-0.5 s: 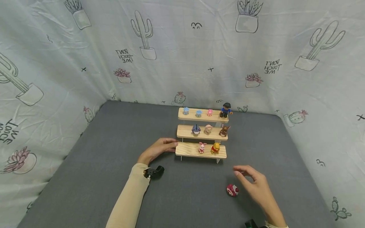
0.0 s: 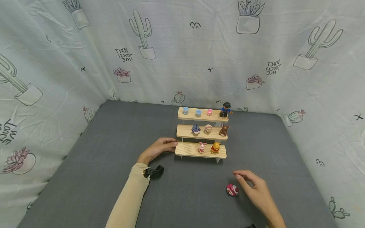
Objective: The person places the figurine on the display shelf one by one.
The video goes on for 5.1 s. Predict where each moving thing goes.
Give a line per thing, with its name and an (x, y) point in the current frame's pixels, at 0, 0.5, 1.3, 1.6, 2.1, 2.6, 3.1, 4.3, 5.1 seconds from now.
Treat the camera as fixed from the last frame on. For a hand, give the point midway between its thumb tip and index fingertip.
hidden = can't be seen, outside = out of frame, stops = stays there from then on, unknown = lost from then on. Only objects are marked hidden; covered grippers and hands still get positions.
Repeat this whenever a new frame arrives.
dark pink bear figurine: (232, 190) (232, 190) (232, 188) (232, 188) (232, 188) (231, 187) (230, 185) (232, 179) (226, 172)
right hand: (234, 176) (232, 183) (229, 189) (228, 189) (229, 190) (229, 189) (230, 186) (233, 180) (227, 173)

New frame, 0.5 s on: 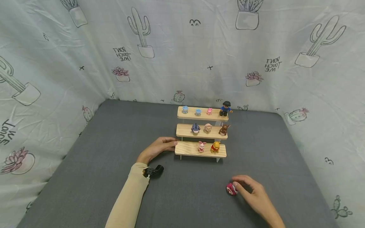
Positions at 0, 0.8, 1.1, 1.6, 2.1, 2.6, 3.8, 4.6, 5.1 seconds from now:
dark pink bear figurine: (232, 189) (232, 188) (232, 188) (232, 188) (231, 187) (230, 185) (232, 179) (226, 172) (223, 169)
right hand: (232, 183) (229, 189) (228, 189) (229, 190) (229, 189) (230, 186) (233, 180) (227, 173) (224, 169)

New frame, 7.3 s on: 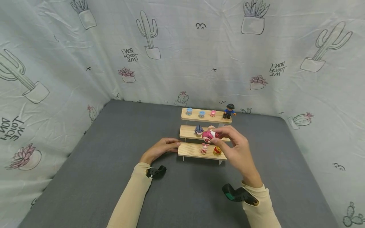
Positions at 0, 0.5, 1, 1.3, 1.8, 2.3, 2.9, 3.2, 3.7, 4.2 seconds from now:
dark pink bear figurine: (209, 136) (208, 136) (199, 138) (196, 139) (192, 145) (192, 145) (190, 148) stops
right hand: (211, 137) (209, 137) (201, 138) (198, 140) (192, 145) (191, 146) stops

